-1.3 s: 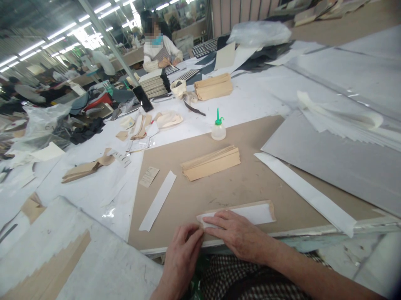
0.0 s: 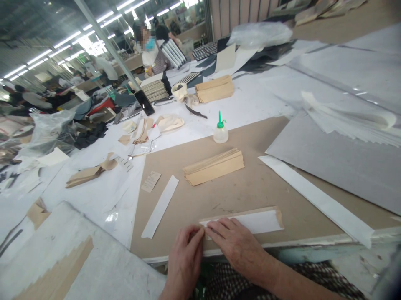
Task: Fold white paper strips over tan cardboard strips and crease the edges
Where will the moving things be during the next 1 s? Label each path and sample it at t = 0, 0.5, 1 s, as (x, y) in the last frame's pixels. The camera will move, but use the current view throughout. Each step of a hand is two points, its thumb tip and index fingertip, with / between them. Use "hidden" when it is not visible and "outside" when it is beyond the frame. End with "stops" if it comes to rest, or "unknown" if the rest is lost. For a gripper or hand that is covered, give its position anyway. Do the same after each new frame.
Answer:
left hand: (198, 242)/(205, 231) (198, 228)/(201, 226) (198, 228)/(201, 223)

